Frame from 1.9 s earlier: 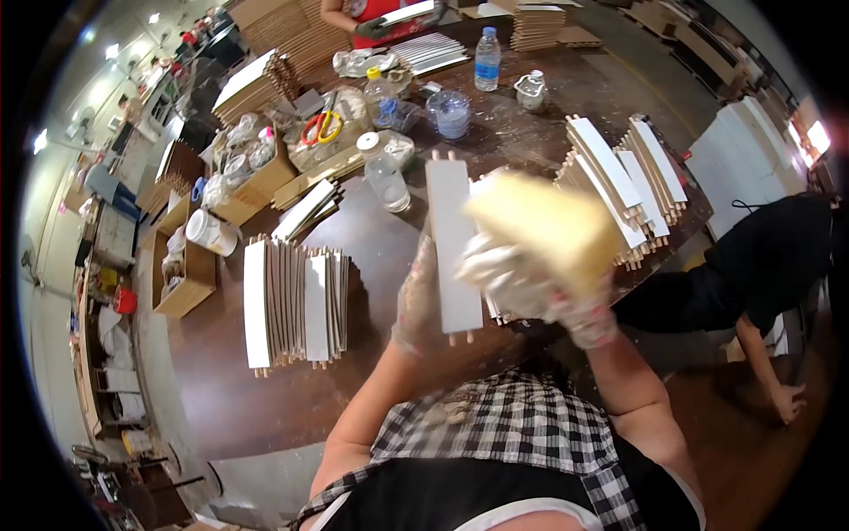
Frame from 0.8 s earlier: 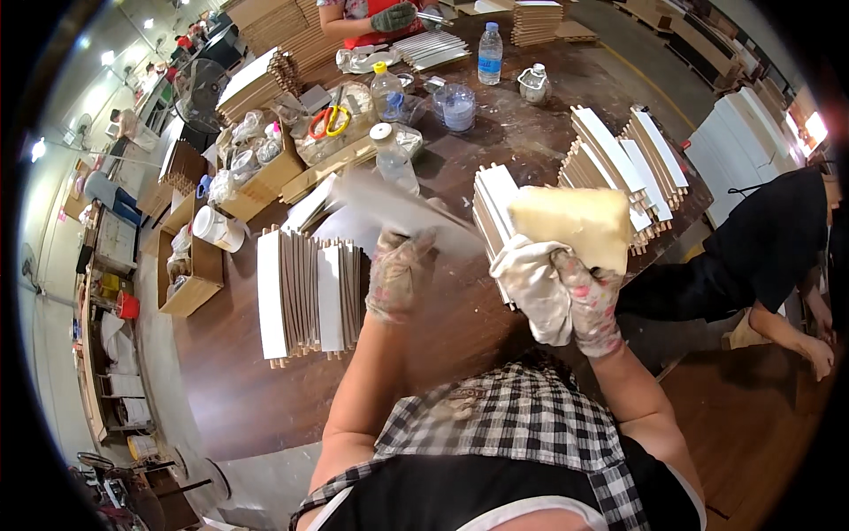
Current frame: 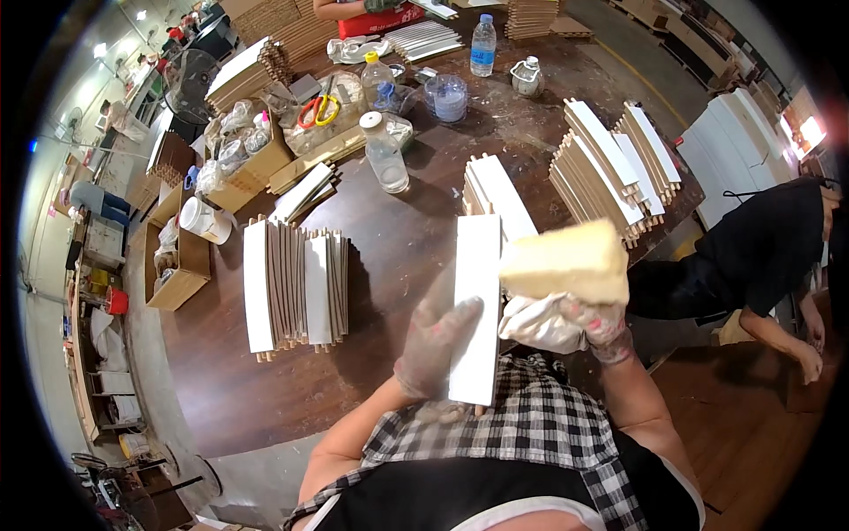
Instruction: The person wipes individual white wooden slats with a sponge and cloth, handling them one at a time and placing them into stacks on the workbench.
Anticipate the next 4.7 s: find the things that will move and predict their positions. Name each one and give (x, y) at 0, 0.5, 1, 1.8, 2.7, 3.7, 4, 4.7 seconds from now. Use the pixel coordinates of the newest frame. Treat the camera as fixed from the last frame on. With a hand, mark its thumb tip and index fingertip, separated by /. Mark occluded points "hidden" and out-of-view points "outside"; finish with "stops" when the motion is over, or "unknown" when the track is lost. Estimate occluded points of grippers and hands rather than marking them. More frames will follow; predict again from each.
yellow sponge with white cloth: (562, 275) (552, 197) (530, 290) (466, 212) (514, 199) (512, 296) (510, 297) (538, 258)
white wooden slat with pegs: (475, 308) (464, 289) (433, 226) (469, 272) (450, 268) (410, 254) (412, 258) (410, 265)
left hand: (481, 309)/(464, 254) (457, 283)/(448, 245) (420, 212)/(432, 194) (437, 242)/(464, 235) (453, 245)/(429, 212) (403, 232)/(403, 211) (397, 237)/(408, 219) (409, 249)/(409, 219)
right hand: (551, 312)/(564, 239) (537, 221)/(548, 183) (547, 314)/(529, 260) (455, 248)/(480, 189) (545, 207)/(517, 179) (541, 320)/(514, 269) (523, 328)/(500, 274) (533, 276)/(532, 237)

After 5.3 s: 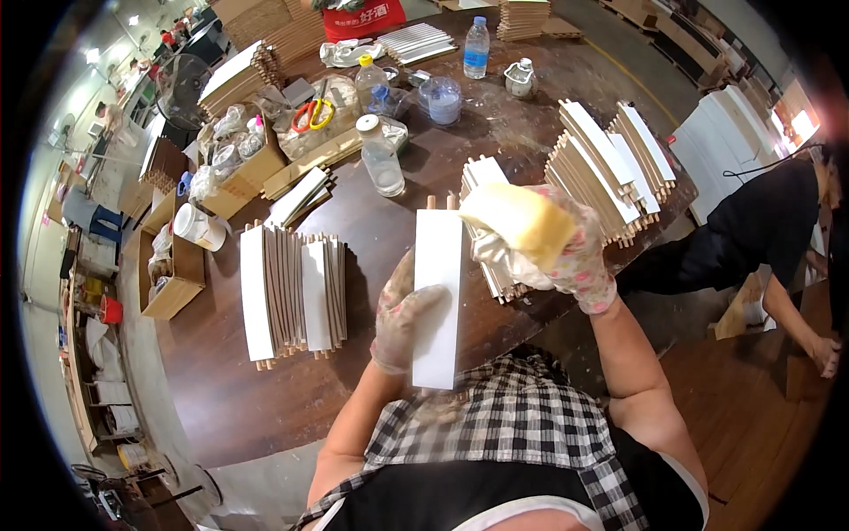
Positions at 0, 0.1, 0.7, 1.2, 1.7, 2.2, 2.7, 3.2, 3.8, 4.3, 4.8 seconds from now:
yellow sponge with white cloth: (517, 230) (513, 241) (564, 194) (518, 130) (444, 308) (578, 231) (530, 263) (528, 258) (490, 314) (561, 253) (540, 269)
white wooden slat with pegs: (438, 297) (442, 295) (432, 284) (451, 298) (362, 254) (314, 291) stops
white wooden slat with pegs: (490, 175) (490, 175) (490, 175) (490, 175) (490, 175) (490, 175) (507, 215) (498, 229) (431, 225) (432, 279) (435, 297)
left hand: (437, 288)/(431, 247) (439, 284)/(439, 244) (434, 279)/(423, 238) (428, 259)/(449, 242) (371, 237)/(368, 218) (357, 259)/(345, 227) (494, 234)/(477, 205) (475, 266)/(481, 239) (446, 247)/(443, 212) (433, 264)/(439, 255) (452, 288)/(399, 227)
right hand: (500, 254)/(513, 201) (510, 274)/(510, 214) (589, 203)/(559, 183) (502, 147)/(519, 105) (442, 348)/(442, 274) (567, 244)/(578, 218) (532, 279)/(526, 245) (536, 282)/(528, 224) (508, 339)/(485, 295) (546, 277)/(555, 232) (536, 293)/(539, 237)

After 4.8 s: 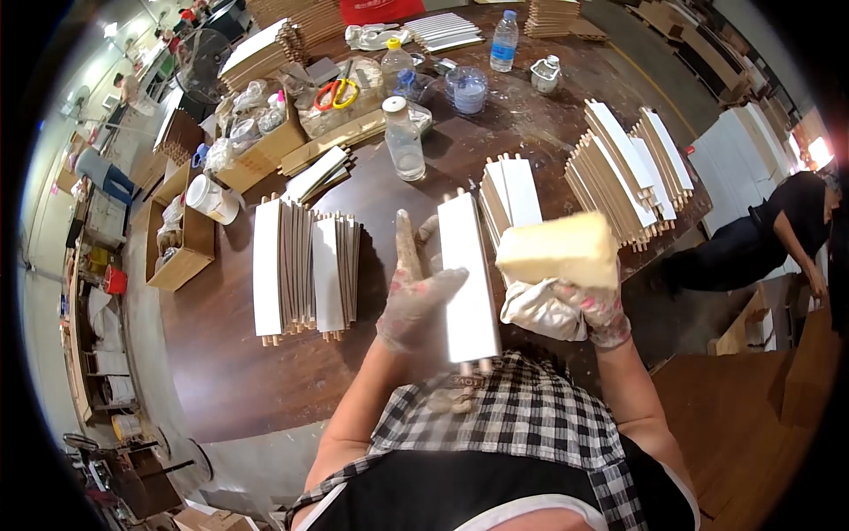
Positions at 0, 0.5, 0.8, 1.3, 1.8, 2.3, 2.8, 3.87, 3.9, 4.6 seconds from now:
yellow sponge with white cloth: (557, 263) (547, 243) (553, 220) (542, 273) (497, 259) (504, 149) (503, 217) (571, 240) (558, 244) (504, 300)
white wooden slat with pegs: (467, 276) (494, 310) (506, 305) (467, 241) (487, 243) (503, 266) hidden (415, 224) (416, 227) (420, 236)
left hand: (470, 275)/(418, 211) (490, 307)/(480, 268) (484, 289)/(496, 267) (437, 213)/(458, 206) (466, 220)/(489, 212) (465, 229)/(497, 224) (471, 248)/(476, 214) (396, 214)/(391, 187) (404, 218)/(396, 188) (422, 221)/(419, 196)
right hand: (552, 286)/(558, 231) (536, 271)/(550, 218) (550, 247)/(556, 203) (581, 294)/(546, 247) (502, 324)/(515, 220) (495, 174)/(520, 109) (509, 259)/(489, 207) (574, 252)/(575, 208) (547, 263)/(561, 215) (508, 322)/(498, 263)

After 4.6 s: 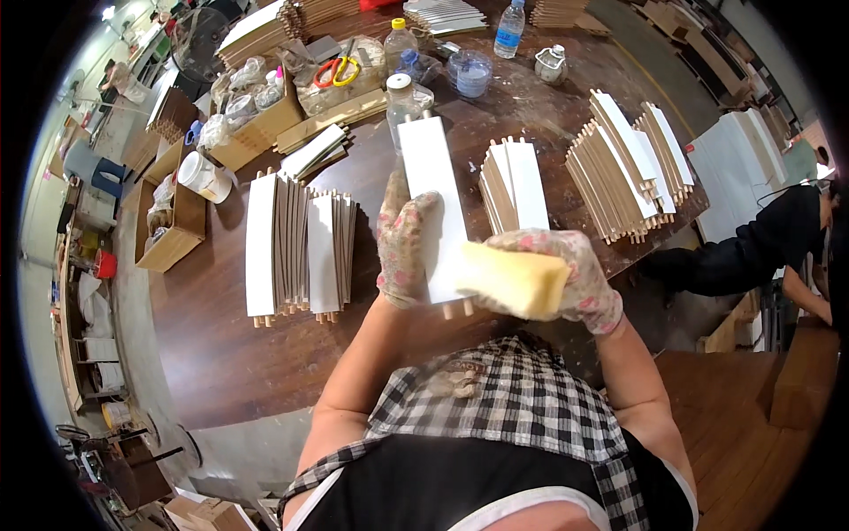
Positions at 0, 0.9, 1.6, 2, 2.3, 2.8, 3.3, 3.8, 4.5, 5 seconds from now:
yellow sponge with white cloth: (512, 281) (489, 336) (591, 226) (539, 185) (600, 121) (557, 241) (572, 244) (588, 240) (624, 247) (587, 271)
white wooden slat with pegs: (435, 208) (424, 252) (441, 246) (560, 281) (588, 252) (473, 172) (343, 229) (319, 224) (324, 241) (324, 241)
white wooden slat with pegs: (527, 187) (527, 187) (527, 187) (527, 187) (527, 187) (527, 187) (527, 187) (527, 187) (545, 204) (576, 216)
left hand: (428, 198)/(426, 173) (423, 225)/(410, 174) (413, 206)/(449, 200) (515, 226)/(531, 213) (521, 208)/(545, 212) (436, 199)/(451, 188) (358, 251)/(318, 218) (328, 249)/(311, 222) (507, 217)/(484, 189) (511, 224)/(496, 178)
right hand: (514, 305)/(507, 243) (492, 370)/(487, 304) (565, 262)/(589, 205) (533, 202)/(564, 146) (578, 145)/(633, 89) (551, 291)/(555, 222) (564, 267)/(567, 241) (586, 258)/(589, 234) (621, 256)/(626, 233) (590, 299)/(586, 238)

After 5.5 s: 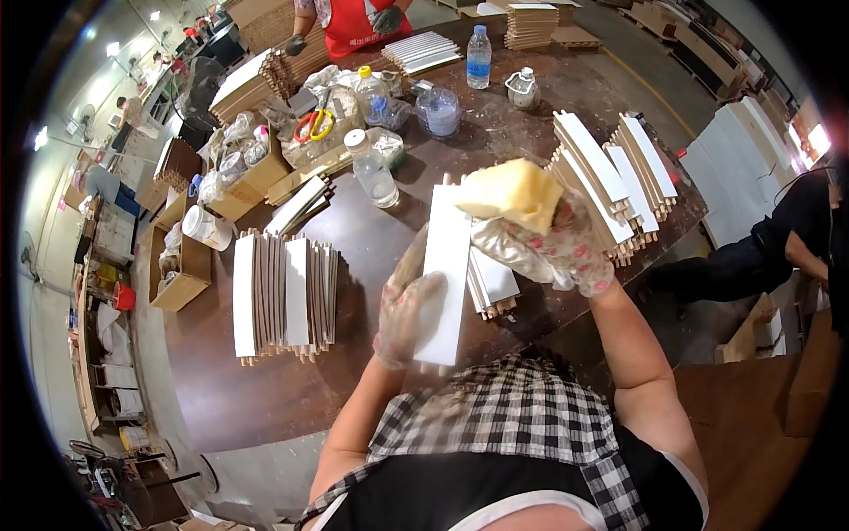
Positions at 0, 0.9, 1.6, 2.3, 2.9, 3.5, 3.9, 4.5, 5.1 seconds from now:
yellow sponge with white cloth: (509, 203) (462, 203) (480, 335) (511, 320) (568, 229) (586, 251) (583, 266) (546, 257) (506, 234)
white wooden slat with pegs: (444, 273) (473, 288) (404, 243) (400, 238) (433, 242) (412, 244) (440, 281) (439, 286) (442, 301)
left hand: (436, 274)/(429, 237) (455, 256)/(475, 241) (377, 222)/(412, 214) (373, 221)/(405, 210) (404, 224)/(443, 218) (407, 247)/(408, 214) (427, 279)/(453, 275) (454, 293)/(384, 222) (442, 280)/(433, 237)
right hand: (511, 226)/(518, 184) (460, 229)/(474, 166) (478, 362)/(474, 305) (506, 346)/(494, 302) (576, 247)/(575, 205) (577, 269)/(581, 233) (578, 281)/(580, 244) (549, 277)/(535, 242) (493, 295)/(503, 235)

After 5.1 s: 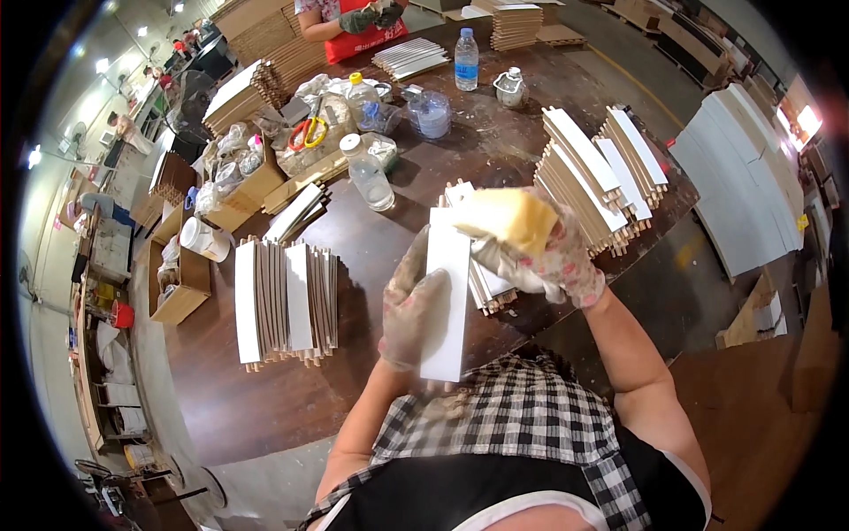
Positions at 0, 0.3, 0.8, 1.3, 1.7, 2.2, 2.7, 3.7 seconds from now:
yellow sponge with white cloth: (504, 226) (506, 243) (480, 316) (492, 272) (520, 140) (472, 249) (531, 202) (498, 313)
white wooden slat with pegs: (446, 295) (441, 285) (428, 261) (443, 262) (463, 296) (441, 189) (469, 283) (417, 263)
left hand: (444, 275)/(433, 234) (438, 264)/(427, 222) (418, 235)/(420, 204) (420, 236)/(440, 211) (440, 252)/(471, 235) (457, 238)/(451, 207) (465, 265)/(470, 221) (385, 243)/(408, 230)
right hand: (495, 286)/(502, 226) (480, 277)/(487, 227) (491, 348)/(474, 287) (493, 307)/(490, 243) (505, 158)/(517, 114) (458, 285)/(464, 222) (508, 210)/(507, 186) (494, 328)/(483, 276)

